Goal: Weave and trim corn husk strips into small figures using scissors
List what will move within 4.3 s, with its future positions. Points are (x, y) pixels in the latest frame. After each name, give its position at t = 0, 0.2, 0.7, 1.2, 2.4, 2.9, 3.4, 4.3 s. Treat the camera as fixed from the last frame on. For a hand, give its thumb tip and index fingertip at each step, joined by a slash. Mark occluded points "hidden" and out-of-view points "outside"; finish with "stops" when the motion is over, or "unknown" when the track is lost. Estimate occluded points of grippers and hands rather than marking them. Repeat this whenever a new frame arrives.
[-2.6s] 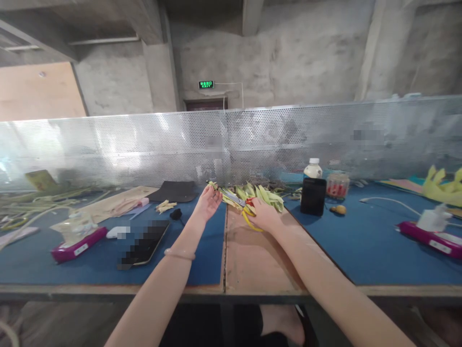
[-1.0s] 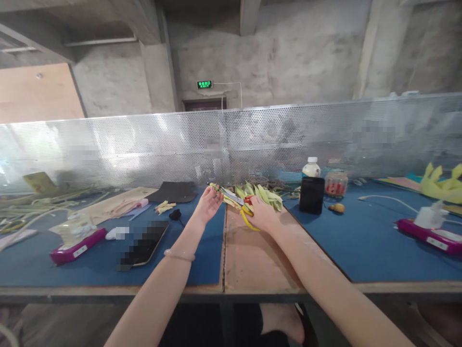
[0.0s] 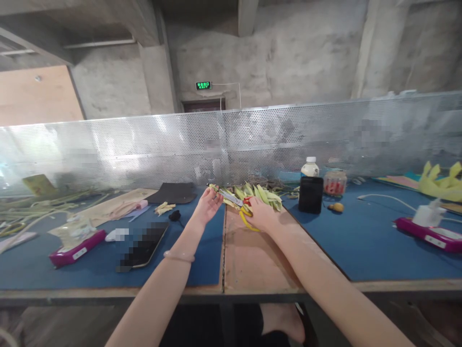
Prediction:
scissors with yellow and red handles: (242, 205) (241, 205) (242, 205) (249, 198) hidden (250, 199) stops
small woven corn husk figure: (214, 188) (214, 188) (214, 187) (214, 188) (237, 205) stops
left hand: (215, 188)/(214, 188) (216, 189)/(214, 189) (214, 188)/(213, 189) (214, 188)/(215, 187) (231, 196)/(235, 196) (236, 200)/(239, 200) (239, 201)/(238, 201) (231, 196)/(234, 196)
right hand: (243, 211)/(247, 203) (243, 211)/(247, 203) (243, 210)/(247, 201) (248, 203)/(254, 196) unknown

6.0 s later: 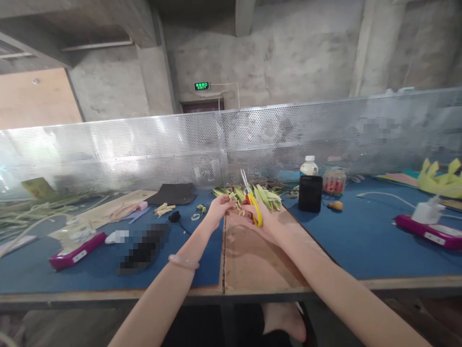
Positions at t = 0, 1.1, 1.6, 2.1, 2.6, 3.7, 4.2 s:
small woven corn husk figure: (235, 203) (223, 193) (218, 191) stops
left hand: (233, 198)/(234, 198) (228, 193)/(224, 188) (224, 190)/(218, 188) (221, 190)/(218, 187) stops

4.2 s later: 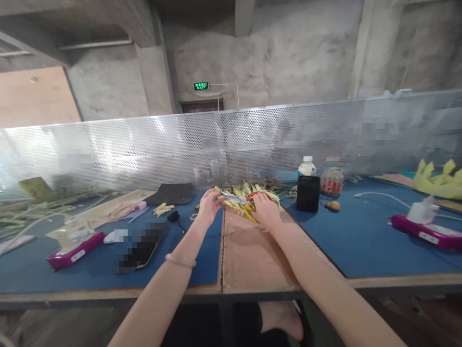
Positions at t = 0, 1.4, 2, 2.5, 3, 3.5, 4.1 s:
left hand: (216, 188)/(220, 187) (212, 188)/(215, 186) (215, 192)/(212, 184) (214, 192)/(210, 182) (214, 188)/(215, 186) stops

